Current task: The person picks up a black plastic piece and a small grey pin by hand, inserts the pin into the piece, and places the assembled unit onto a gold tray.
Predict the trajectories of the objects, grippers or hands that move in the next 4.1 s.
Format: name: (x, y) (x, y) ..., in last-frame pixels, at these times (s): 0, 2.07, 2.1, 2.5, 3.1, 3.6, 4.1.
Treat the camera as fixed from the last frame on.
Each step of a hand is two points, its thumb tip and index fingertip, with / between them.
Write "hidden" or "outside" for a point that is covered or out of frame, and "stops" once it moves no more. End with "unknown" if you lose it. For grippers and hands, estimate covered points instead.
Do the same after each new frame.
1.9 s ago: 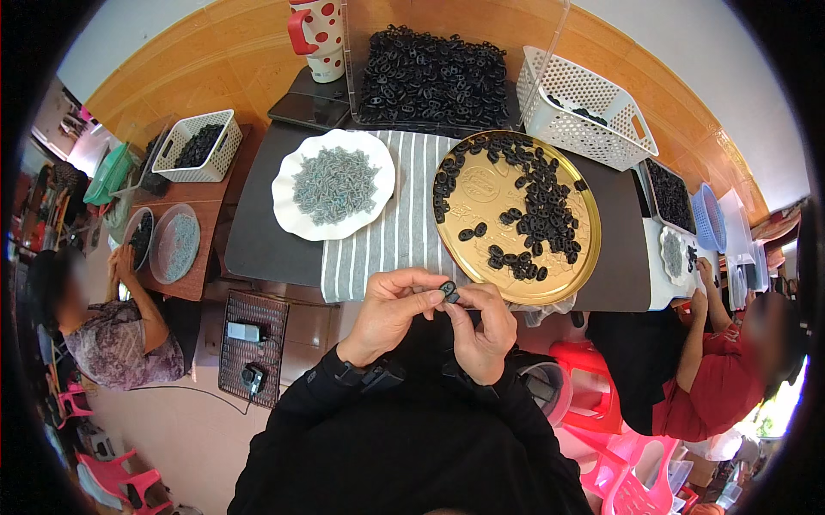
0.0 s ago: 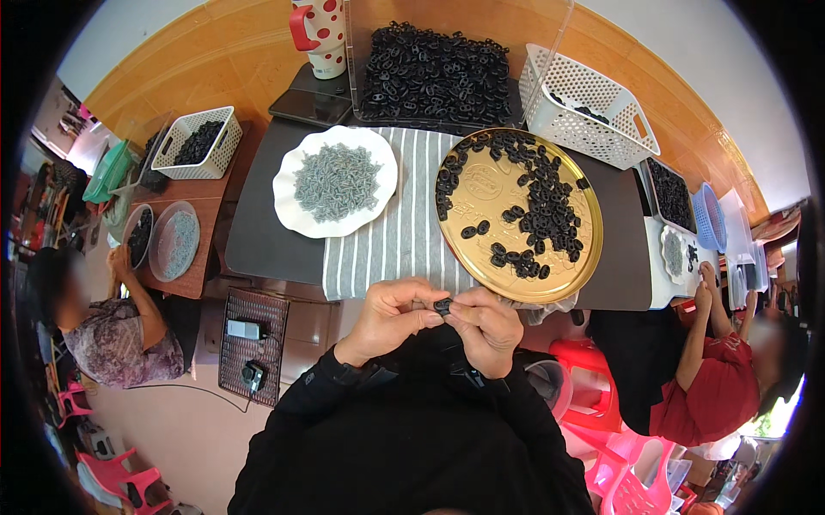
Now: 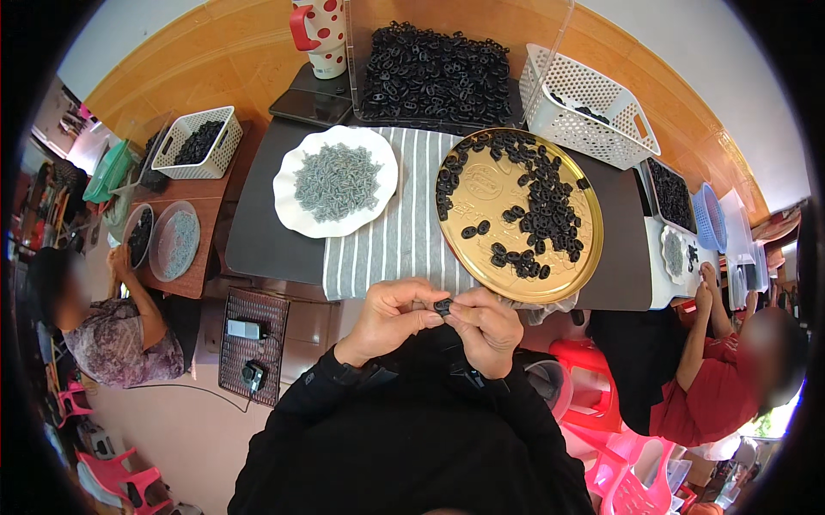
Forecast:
black oval plastic piece: (522, 180) (522, 180) (522, 180) (517, 188) (435, 296) (442, 263) (437, 262)
left hand: (437, 319)/(449, 297) (421, 299)/(433, 281) (421, 300)/(433, 281) (422, 299)/(434, 281) (429, 300)/(440, 287) (439, 270)/(444, 259) (389, 260)/(390, 244)
right hand: (445, 315)/(451, 307) (549, 179)/(541, 166) (544, 181)/(533, 169) (526, 193)/(524, 186) (480, 295)/(468, 286) (527, 240)/(526, 239) (474, 215)/(464, 210)

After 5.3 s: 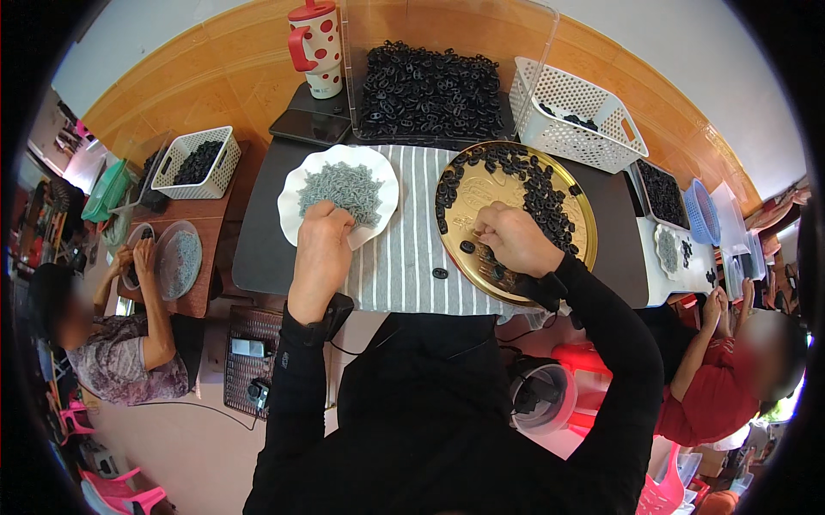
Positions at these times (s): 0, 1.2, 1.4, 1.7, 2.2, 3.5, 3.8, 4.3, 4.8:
black oval plastic piece: (478, 234) hidden hidden hidden (445, 294) (449, 298) (452, 300) (449, 304) (458, 298)
pinch of small grey pins: (333, 207) (412, 254) stops
small grey pin: hidden hidden hidden (428, 286) (439, 295) (446, 302) (449, 303) (447, 306) (456, 299)
left hand: (346, 226)/(349, 221) (417, 285)/(421, 275) (417, 281)/(420, 275) (421, 290)/(422, 284) (434, 297)/(439, 294) (441, 306)/(441, 304) (442, 309)/(442, 307) (442, 313)/(441, 310) (451, 312)/(453, 299)
right hand: (488, 239)/(485, 231) (496, 245)/(493, 237) (503, 246)/(499, 236) (471, 295)/(468, 286) (451, 298)/(449, 290) (455, 301)/(457, 298) (456, 304)/(457, 300) (456, 306)/(458, 303) (462, 302)/(462, 300)

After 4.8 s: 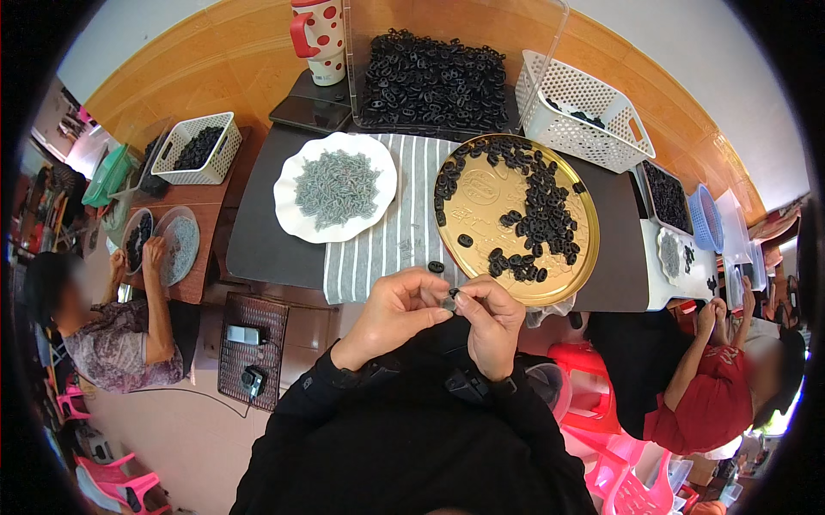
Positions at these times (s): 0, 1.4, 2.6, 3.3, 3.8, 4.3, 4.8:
black oval plastic piece: (436, 267) (438, 268) (441, 282) (441, 286) (442, 287) (447, 293) (449, 292)
black oval plastic piece: (454, 294) (474, 300) (462, 298) (460, 301) stops
small grey pin: (452, 294) (473, 300) (460, 298) (456, 301) (449, 303) hidden hidden
left hand: (446, 307)/(449, 293) (436, 280)/(439, 265) (430, 280)/(440, 268) (432, 285)/(434, 278) (429, 283)/(433, 276) (433, 289)/(437, 281) (438, 295)/(446, 284)
right hand: (459, 297)/(459, 295) (467, 306)/(477, 289) (454, 302)/(467, 285) (447, 307)/(458, 291) stops

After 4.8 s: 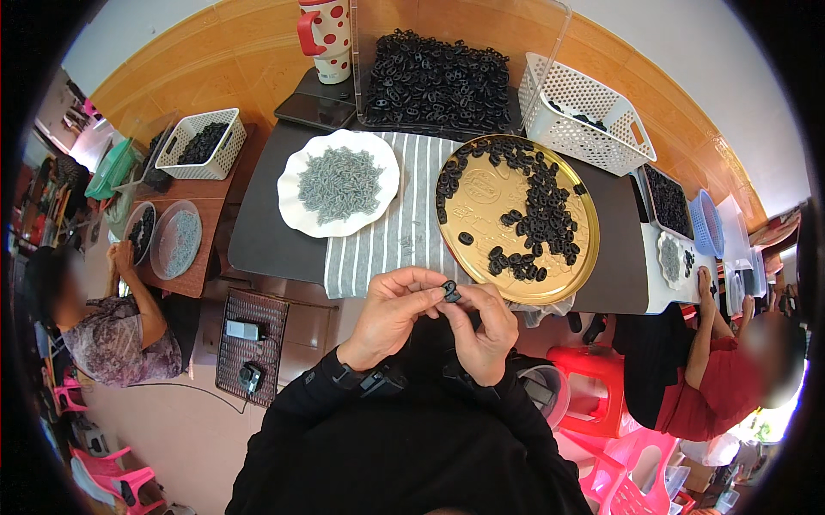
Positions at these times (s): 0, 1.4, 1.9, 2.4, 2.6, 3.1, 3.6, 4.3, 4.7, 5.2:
black oval plastic piece: (449, 288) (449, 298) (446, 301) (447, 304) (448, 304) (445, 308) (447, 308) (451, 322) (450, 309) (514, 252)
black oval plastic piece: (452, 296) (449, 300) (446, 304) (447, 306) (448, 306) (445, 309) (447, 309) (451, 323) (450, 310) (513, 253)
left hand: (437, 292)/(445, 280) (445, 314)/(449, 293) (443, 313)/(445, 297) (443, 315)/(443, 300) (443, 315)/(444, 302) (441, 316)/(443, 304) (443, 318)/(445, 298) (443, 329)/(450, 311) (441, 316)/(449, 296) (417, 315)/(428, 294)
right hand: (449, 303)/(461, 289) (457, 304)/(468, 295) (456, 307)/(465, 292) (457, 308)/(471, 301) (458, 308)/(471, 302) (454, 314)/(464, 296) (449, 318)/(452, 293) (449, 328)/(458, 312) (447, 316)/(458, 296) (524, 251)/(521, 240)

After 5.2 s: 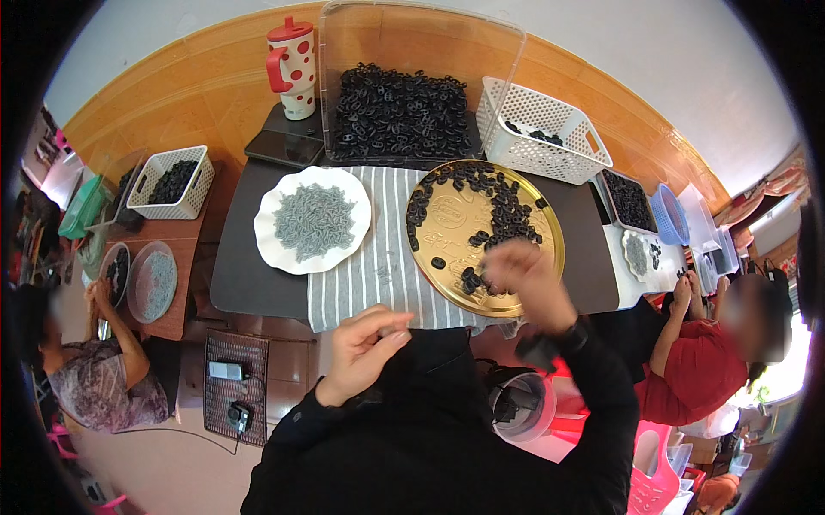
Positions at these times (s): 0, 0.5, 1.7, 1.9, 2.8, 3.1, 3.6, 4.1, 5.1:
black oval plastic piece: (438, 263) (438, 263) (416, 301) (411, 310) (406, 288) hidden hidden hidden hidden
small grey pin: hidden hidden hidden hidden (398, 254) (403, 276) (407, 281) (409, 284) (413, 291)
left hand: (401, 338)/(409, 317) outside (411, 319)/(415, 305) (410, 321)/(414, 308) (399, 295)/(400, 288) (398, 282)/(397, 278) (399, 284)/(405, 285) (404, 280)/(409, 289) (409, 281)/(411, 293)
right hand: (495, 266)/(490, 256) (488, 200)/(483, 197) (429, 302)/(427, 298) (423, 315)/(423, 307) (401, 256)/(404, 251) (411, 279)/(415, 274) (417, 291)/(420, 290) (419, 292)/(423, 289) (427, 305)/(421, 292)

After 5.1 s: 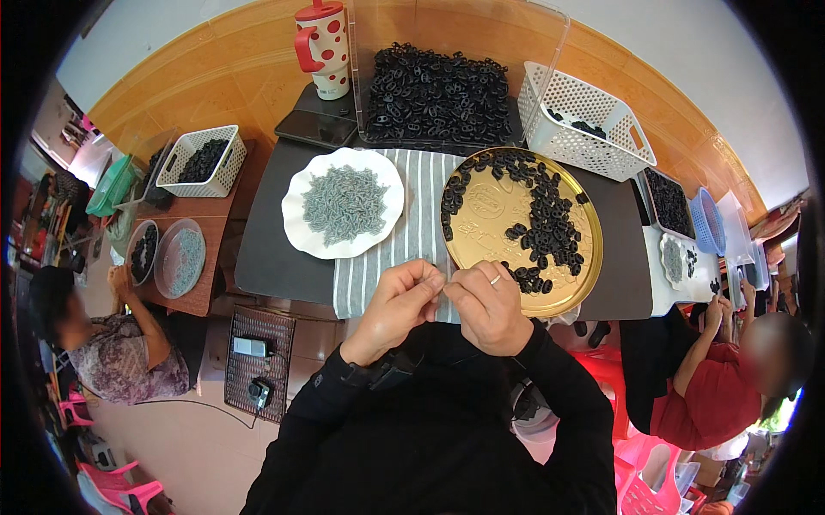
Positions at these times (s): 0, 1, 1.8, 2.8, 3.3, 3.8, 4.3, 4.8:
black oval plastic piece: hidden hidden (521, 278) (457, 298) (459, 305) (463, 306) (457, 312) (464, 309)
small grey pin: (443, 286) hidden hidden (453, 299) (455, 308) (458, 311) (454, 314) (462, 311)
left hand: (440, 275)/(441, 287) (423, 274)/(424, 265) (425, 295)/(429, 287) (448, 299)/(455, 297) (451, 307)/(456, 302) (449, 311)/(454, 305) (448, 314)/(451, 301) (456, 321)/(458, 285)
right hand: (457, 301)/(452, 288) (453, 308)/(453, 291) (525, 285)/(524, 277) (463, 299)/(463, 290) (463, 309)/(465, 299) (470, 309)/(473, 300) stops

